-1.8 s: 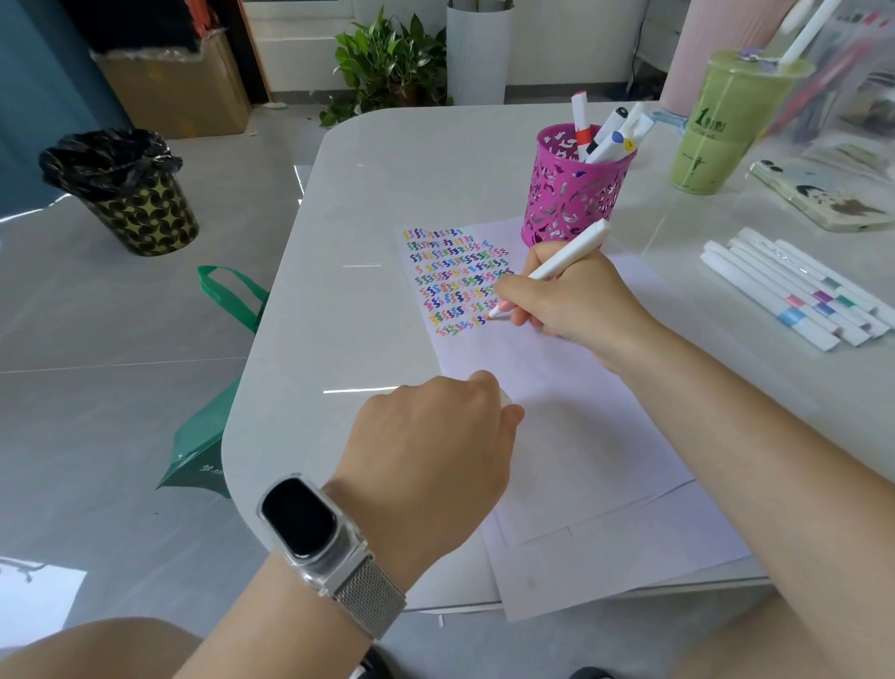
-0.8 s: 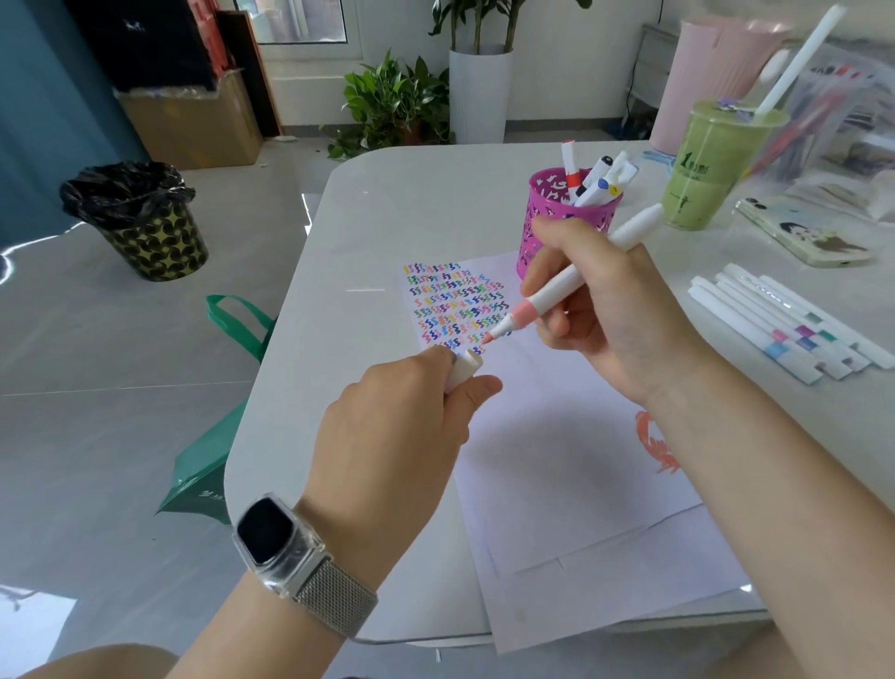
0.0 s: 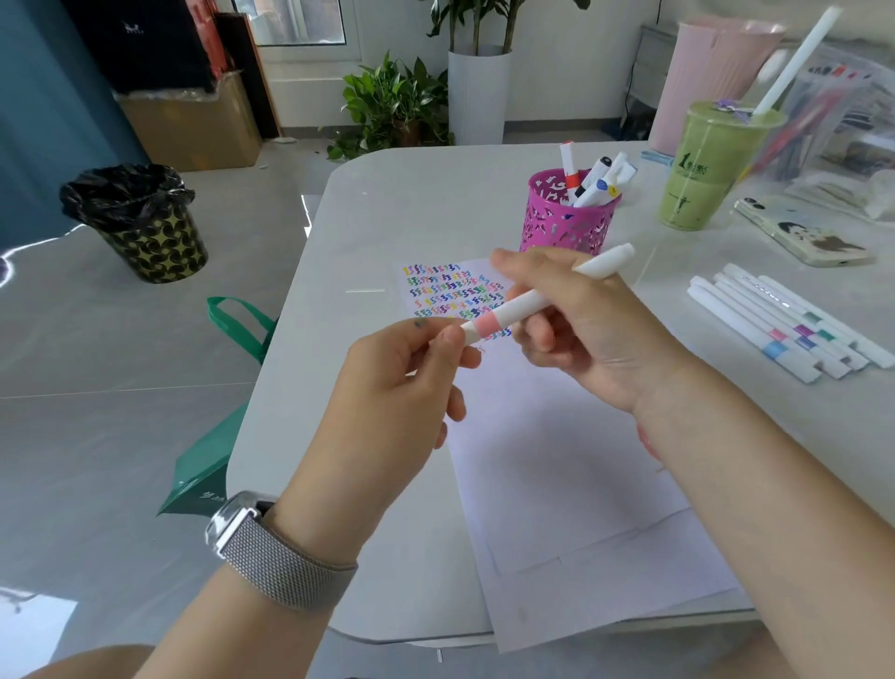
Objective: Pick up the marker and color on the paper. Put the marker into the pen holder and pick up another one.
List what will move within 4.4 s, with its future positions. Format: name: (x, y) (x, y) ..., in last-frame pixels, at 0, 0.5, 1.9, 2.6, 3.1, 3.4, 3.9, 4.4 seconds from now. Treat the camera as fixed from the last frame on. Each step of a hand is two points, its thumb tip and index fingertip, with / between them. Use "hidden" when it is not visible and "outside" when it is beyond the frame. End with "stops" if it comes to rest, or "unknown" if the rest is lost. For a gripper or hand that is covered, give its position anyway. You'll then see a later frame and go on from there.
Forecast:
white marker with coral band: (531, 301) (513, 304) (461, 357) (657, 118) (588, 190) (582, 194) stops
bunch of white markers: (790, 322) (790, 322) (790, 322) (790, 322) (790, 322) (790, 322) (766, 300) (739, 300)
translucent cap of coral marker: (463, 335) (458, 325) (416, 330) (721, 55) hidden hidden hidden hidden
left hand: (451, 325)/(484, 337) (451, 314)/(467, 337) (399, 289)/(418, 317) (423, 355)/(428, 347) (429, 359)/(437, 350) (428, 360)/(435, 353) (454, 376)/(463, 366) (459, 380)/(468, 370)
right hand: (492, 252)/(533, 302) (517, 253)/(557, 288) (435, 367)/(417, 341) (663, 115)/(743, 47) (595, 186)/(586, 155) (635, 191)/(641, 131) (709, 319)/(776, 281) (705, 326)/(729, 314)

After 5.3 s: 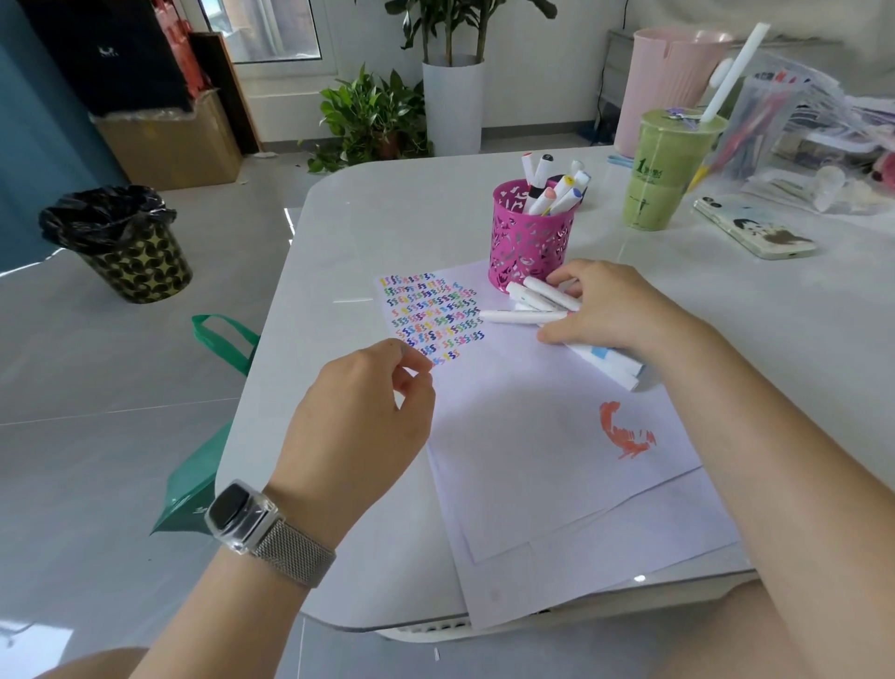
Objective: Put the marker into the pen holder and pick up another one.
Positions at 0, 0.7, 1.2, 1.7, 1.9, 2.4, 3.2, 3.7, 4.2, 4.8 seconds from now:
white marker with pink band: hidden (517, 280) (484, 311) (473, 307) (639, 228) (507, 302) (504, 313) (506, 311) (545, 266) (477, 302)
white marker with light blue band: (587, 350) (557, 360) stops
bunch of white markers: (566, 325) (582, 336) stops
translucent cap of pink marker: hidden hidden (428, 368) (436, 355) (428, 373) (410, 414) (410, 425) (409, 426) (404, 402) (394, 370)
left hand: (422, 369)/(435, 366) (421, 369)/(427, 360) (444, 371)/(408, 394) (456, 353)/(414, 391) (343, 367)/(323, 416) (435, 406)/(398, 429) (442, 415)/(426, 425) (441, 416)/(419, 426) (435, 396)/(393, 422) (422, 366)/(384, 397)
right hand: (541, 334)/(544, 288) (524, 296)/(532, 296) (437, 333)/(455, 347) (445, 329)/(467, 325) (593, 241)/(617, 244) (460, 311)/(473, 319) (467, 327)/(487, 327) (470, 330)/(488, 329) (489, 264)/(503, 272) (457, 296)/(468, 311)

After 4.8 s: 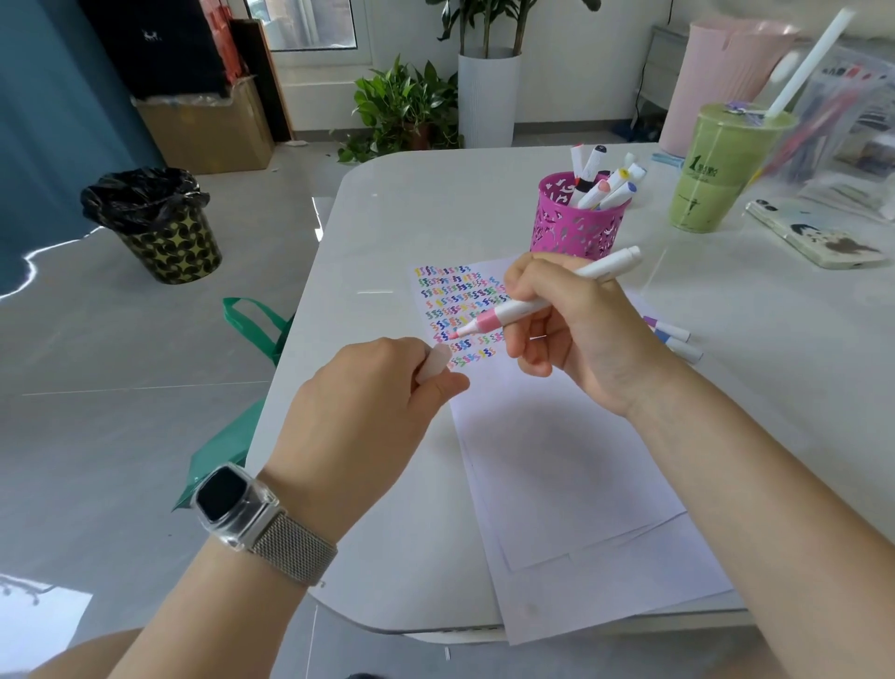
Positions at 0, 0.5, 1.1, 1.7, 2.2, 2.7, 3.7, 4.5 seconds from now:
white marker with pink band: (547, 294) (531, 296) (502, 312) (458, 354) (449, 356) (509, 292) (588, 174) (578, 181)
translucent cap of pink marker: (434, 363) (451, 338) (436, 341) (385, 395) (388, 393) (459, 340) (634, 151) hidden
left hand: (464, 361)/(421, 390) (482, 343)/(462, 346) (484, 329)/(475, 342) (350, 289)/(423, 302) (371, 289)/(414, 301) (455, 297)/(475, 324) (413, 293)/(421, 274) (402, 307)/(421, 277)
right hand: (505, 289)/(517, 305) (477, 277)/(539, 304) (456, 294)/(506, 316) (418, 333)/(471, 350) (402, 345)/(461, 366) (462, 264)/(493, 301) (597, 162)/(632, 130) (589, 190)/(593, 133)

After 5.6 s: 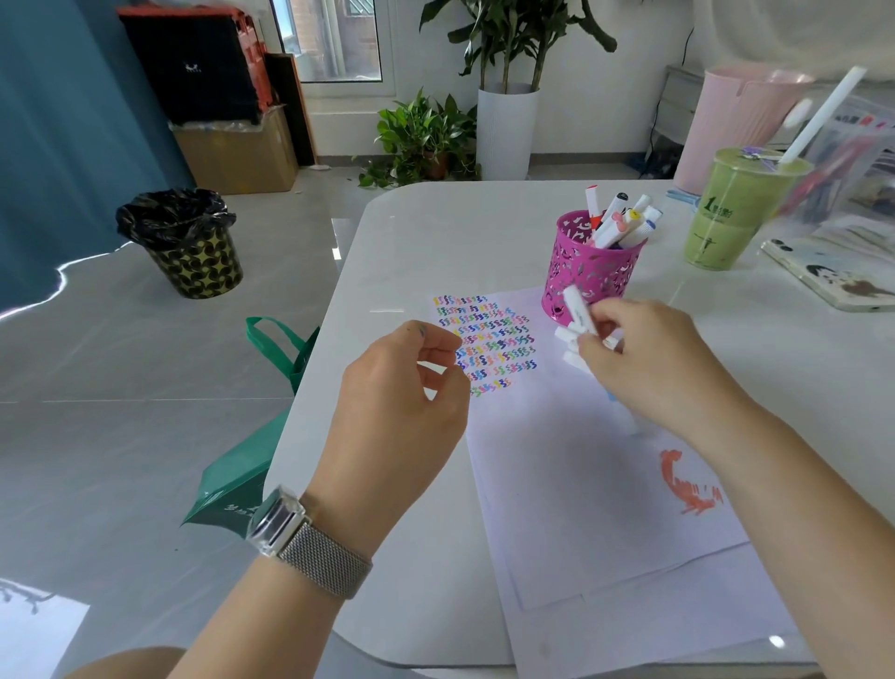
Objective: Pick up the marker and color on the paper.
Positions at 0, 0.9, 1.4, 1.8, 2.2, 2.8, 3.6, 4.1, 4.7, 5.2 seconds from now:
white marker with light blue band: (601, 357) (535, 329) (553, 324) (565, 317) (637, 308) (586, 338) (574, 344) (583, 336) (569, 327) (539, 351)
translucent cap of blue marker: hidden hidden hidden hidden hidden (461, 416) (476, 432) (476, 430) (466, 404) (468, 395)
left hand: (451, 358)/(468, 338) (512, 360)/(541, 405) (529, 354)/(527, 407) (546, 354)/(553, 413) (465, 410)/(467, 393) (475, 419)/(485, 399) (495, 433)/(497, 445) (493, 428)/(495, 442) (494, 407)/(476, 416) (495, 396)/(483, 407)
right hand: (584, 330)/(583, 338) (496, 307)/(513, 341) (527, 295)/(543, 351) (540, 293)/(559, 343) (608, 275)/(624, 298) (534, 341)/(545, 364) (530, 350)/(549, 362) (535, 341)/(551, 356) (529, 298)/(531, 333) (496, 328)/(532, 357)

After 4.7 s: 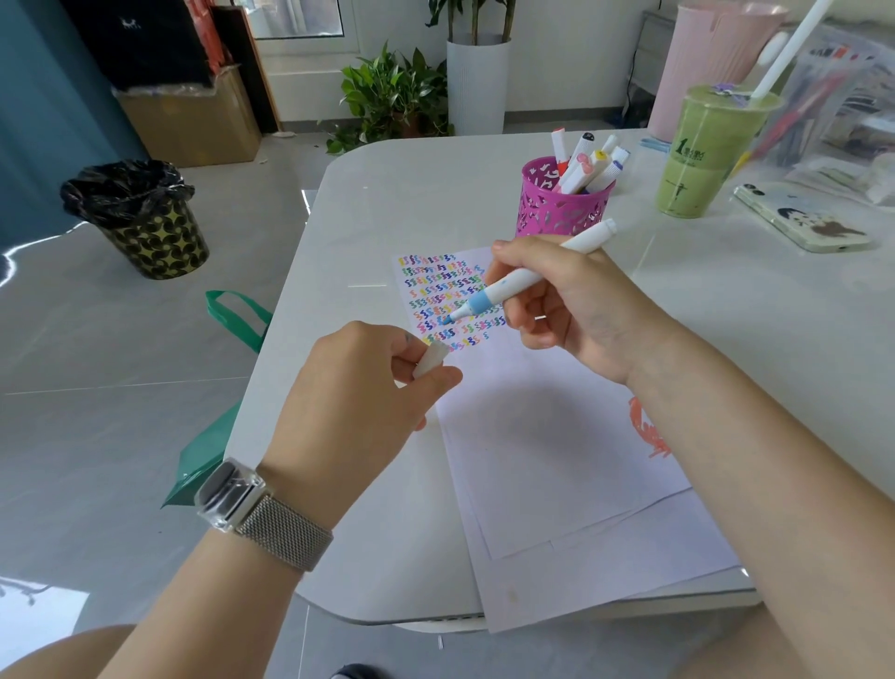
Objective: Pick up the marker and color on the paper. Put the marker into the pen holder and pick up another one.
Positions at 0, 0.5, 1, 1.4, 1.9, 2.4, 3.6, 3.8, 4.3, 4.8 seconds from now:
white marker with light blue band: (530, 273) (500, 300) (508, 282) (504, 287) (499, 265) (459, 311) (589, 179) stops
all-white marker: hidden hidden hidden hidden hidden hidden (607, 341) (607, 341) (570, 330) (511, 265)
translucent cap of blue marker: (429, 361) (430, 351) (426, 326) (418, 331) (419, 321) (403, 325) hidden hidden hidden hidden
left hand: (458, 363)/(441, 373) (457, 351)/(446, 364) (451, 314)/(454, 361) (446, 319)/(430, 361) (446, 302)/(447, 355) (422, 299)/(409, 349) (442, 345)/(439, 301) (445, 348)/(442, 304) (448, 350)/(445, 307) (473, 334)/(466, 315)
right hand: (489, 247)/(492, 282) (456, 280)/(493, 308) (461, 254)/(522, 285) (452, 261)/(513, 291) (446, 242)/(505, 273) (447, 331)/(427, 298) (631, 145)/(627, 124) (575, 287)/(568, 271) (564, 325)/(571, 324) (514, 248)/(510, 256)

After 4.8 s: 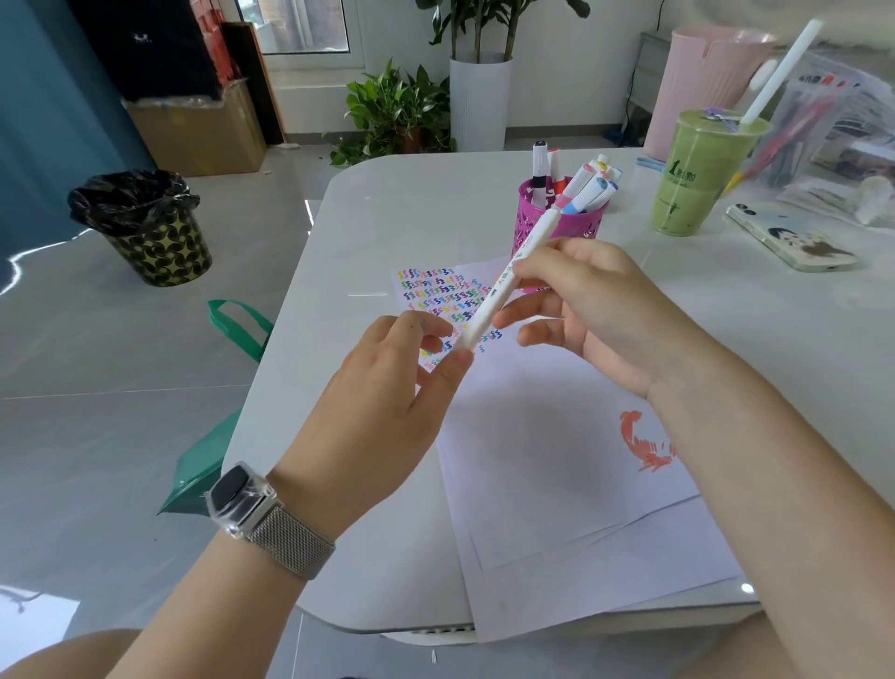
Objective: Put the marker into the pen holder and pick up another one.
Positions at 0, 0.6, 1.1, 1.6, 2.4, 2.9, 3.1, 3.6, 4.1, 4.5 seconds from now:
all-white marker: (503, 284) (537, 270) (527, 266) (549, 282) (536, 288) (533, 290) (537, 289) (574, 256) (532, 280) (533, 279)
translucent cap of white marker: (460, 350) hidden hidden (465, 417) (461, 426) (461, 425) (462, 424) (457, 414) (440, 363) (433, 349)
left hand: (467, 349)/(462, 330) (516, 345)/(458, 400) (517, 334)/(450, 391) (486, 415)/(427, 449) (483, 417)/(448, 437) (485, 415)/(454, 429) (483, 417)/(452, 431) (479, 406)/(437, 424) (463, 367)/(449, 394) (458, 348)/(444, 383)
right hand: (509, 266)/(505, 274) (493, 271)/(527, 284) (508, 246)/(546, 258) (492, 252)/(499, 302) (480, 309)/(499, 315) (478, 315)/(499, 320) (482, 315)/(500, 320) (508, 258)/(516, 287) (486, 275)/(485, 305) (486, 276)/(494, 307)

